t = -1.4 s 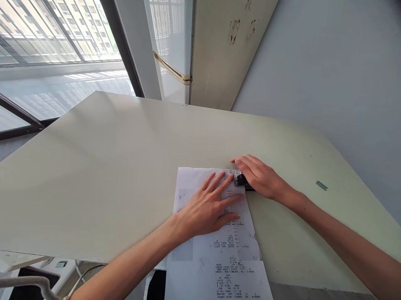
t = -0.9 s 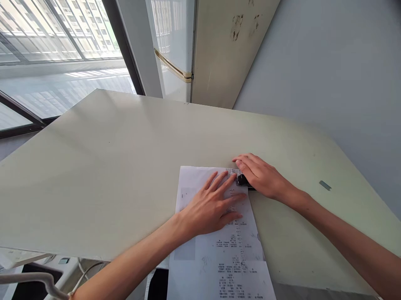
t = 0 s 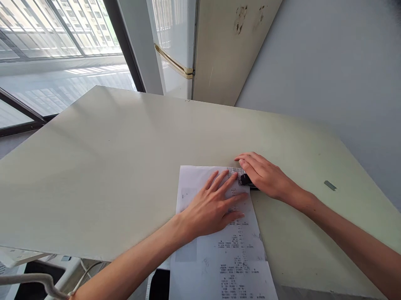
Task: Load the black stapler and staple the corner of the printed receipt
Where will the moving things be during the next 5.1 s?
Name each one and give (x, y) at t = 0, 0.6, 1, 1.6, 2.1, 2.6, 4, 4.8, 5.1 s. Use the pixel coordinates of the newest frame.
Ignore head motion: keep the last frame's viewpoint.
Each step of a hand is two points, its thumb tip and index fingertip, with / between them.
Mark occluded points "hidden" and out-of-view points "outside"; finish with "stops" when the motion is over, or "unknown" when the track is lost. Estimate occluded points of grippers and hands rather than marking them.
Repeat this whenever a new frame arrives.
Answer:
black stapler: (248, 181) (247, 180) (246, 180) (246, 182) (268, 185) (258, 165) (208, 136) stops
printed paper receipt: (219, 234) (219, 234) (218, 233) (218, 235) (207, 228) (190, 218) (234, 222) (267, 195) (281, 179)
left hand: (244, 215)/(247, 196) (244, 215)/(247, 196) (243, 215)/(246, 196) (242, 216)/(247, 199) (180, 187)/(178, 165) (176, 167)/(169, 149) (213, 164)/(204, 169) (206, 146)/(188, 120) (201, 145)/(191, 127)
right hand: (244, 161)/(235, 164) (243, 161)/(234, 165) (241, 163)/(232, 162) (239, 161)/(231, 155) (280, 190)/(268, 180) (268, 170)/(262, 163) (268, 215)/(262, 191) (272, 215)/(273, 188) (287, 195)/(282, 173)

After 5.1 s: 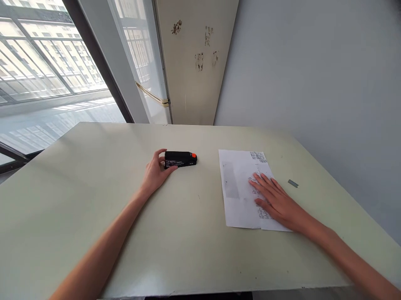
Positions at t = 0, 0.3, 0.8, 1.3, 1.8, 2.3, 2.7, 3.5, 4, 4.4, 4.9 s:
black stapler: (180, 159) (184, 165) (193, 182) (192, 183) (190, 184) (190, 184) (198, 178) (207, 170) (194, 147) (163, 142) (164, 138)
printed paper receipt: (251, 187) (255, 183) stops
strip of staples: hidden hidden hidden hidden hidden hidden hidden hidden (190, 184) (189, 176) (186, 165)
left hand: (176, 166)/(167, 152) (179, 173)/(171, 161) (189, 190)/(182, 173) (161, 195)/(160, 172) (146, 174)/(152, 172) (164, 158)/(175, 154) (172, 159)/(179, 159) (187, 177)/(198, 160) (195, 186)/(186, 177) (192, 183)/(191, 184) (186, 164)/(188, 163)
right hand: (256, 201)/(249, 181) (263, 194)/(256, 176) (210, 190)/(205, 172) (207, 192)/(205, 172) (194, 191)/(193, 178) (193, 177)/(185, 182) (200, 173)/(196, 176) (206, 173)/(207, 165) (193, 149)/(194, 144) (163, 145)/(162, 139) (177, 151)/(173, 148)

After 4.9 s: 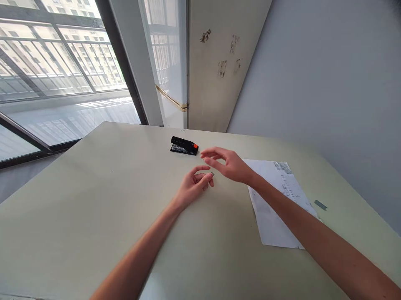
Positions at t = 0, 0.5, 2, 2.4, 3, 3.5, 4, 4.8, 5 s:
printed paper receipt: (283, 200) (283, 200) (283, 200) (283, 200) (237, 180) (216, 210) (205, 211) (182, 204) (182, 204)
strip of staples: (211, 173) (241, 198) (336, 196) (193, 199) stops
left hand: (213, 173)/(212, 171) (234, 194)/(239, 189) (231, 179)/(235, 184) (230, 180)/(234, 184) (240, 204)/(241, 191) (203, 225)/(211, 205) (188, 228)/(195, 205) (185, 146)/(186, 134) (187, 145)/(185, 139)
right hand: (205, 159)/(200, 156) (247, 203)/(241, 199) (325, 197)/(324, 194) (326, 193)/(316, 192) (275, 202)/(266, 188) (266, 209)/(260, 200) (235, 214)/(232, 203) (240, 208)/(237, 203) (240, 207)/(236, 202)

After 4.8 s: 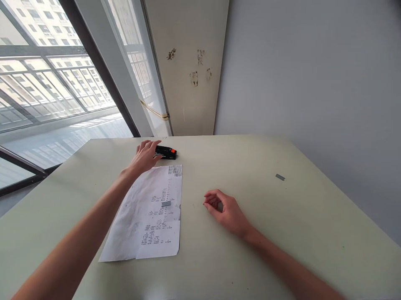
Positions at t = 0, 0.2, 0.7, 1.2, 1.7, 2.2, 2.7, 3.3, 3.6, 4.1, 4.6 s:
black stapler: (164, 152) (163, 152) (186, 165) (217, 192) (215, 193) (215, 194) (217, 191) stops
strip of staples: (166, 203) (166, 203) (166, 203) (166, 203) (166, 203) (166, 203) (166, 203) (170, 194) (171, 188) (175, 191) (188, 193)
left hand: (162, 155)/(163, 144) (165, 154)/(164, 149) (187, 169)/(181, 161) (218, 196)/(214, 188) (200, 200)/(197, 193) (191, 198)/(192, 196) (175, 209)/(172, 195) (170, 194)/(170, 196) (170, 189)/(173, 188) (175, 192)/(180, 191) (188, 195)/(188, 194)
right hand: (207, 205)/(205, 201) (207, 205)/(205, 200) (222, 183)/(219, 185) (232, 179)/(227, 179) (230, 181)/(224, 181) (217, 196)/(217, 191) (219, 194)/(219, 189) stops

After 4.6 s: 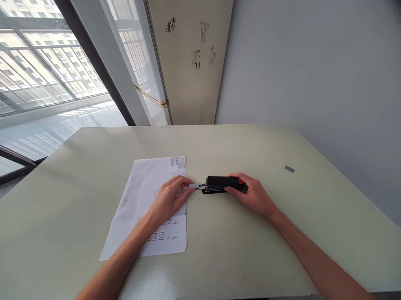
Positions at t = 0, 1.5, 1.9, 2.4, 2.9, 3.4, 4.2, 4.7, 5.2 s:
black stapler: (224, 184) (223, 200) (218, 207) (217, 204) (220, 190) (221, 189) (224, 190) (223, 190) (216, 189)
printed paper receipt: (152, 203) (152, 203) (152, 203) (152, 203) (153, 203) (157, 211) (175, 240) (173, 245) (175, 245)
strip of staples: (194, 186) (202, 210) hidden hidden hidden hidden hidden hidden hidden
left hand: (193, 188)/(193, 186) (203, 219)/(201, 211) (206, 222)/(202, 204) (205, 217)/(200, 200) (163, 161)/(160, 156) (167, 167)/(161, 167) (177, 180)/(176, 178) (194, 216)/(201, 202) (198, 224)/(208, 206)
right hand: (227, 187)/(227, 181) (224, 202)/(222, 194) (220, 210)/(219, 199) (219, 207)/(218, 198) (222, 193)/(224, 187) (222, 193)/(224, 187) (222, 194)/(224, 187) (222, 194)/(224, 187) (214, 170)/(209, 174)

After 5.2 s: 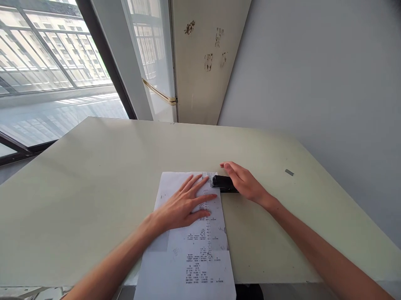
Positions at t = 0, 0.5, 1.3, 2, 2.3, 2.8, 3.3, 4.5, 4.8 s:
right hand: (226, 165)/(219, 170) (215, 165)/(211, 170) (214, 168)/(210, 172) stops

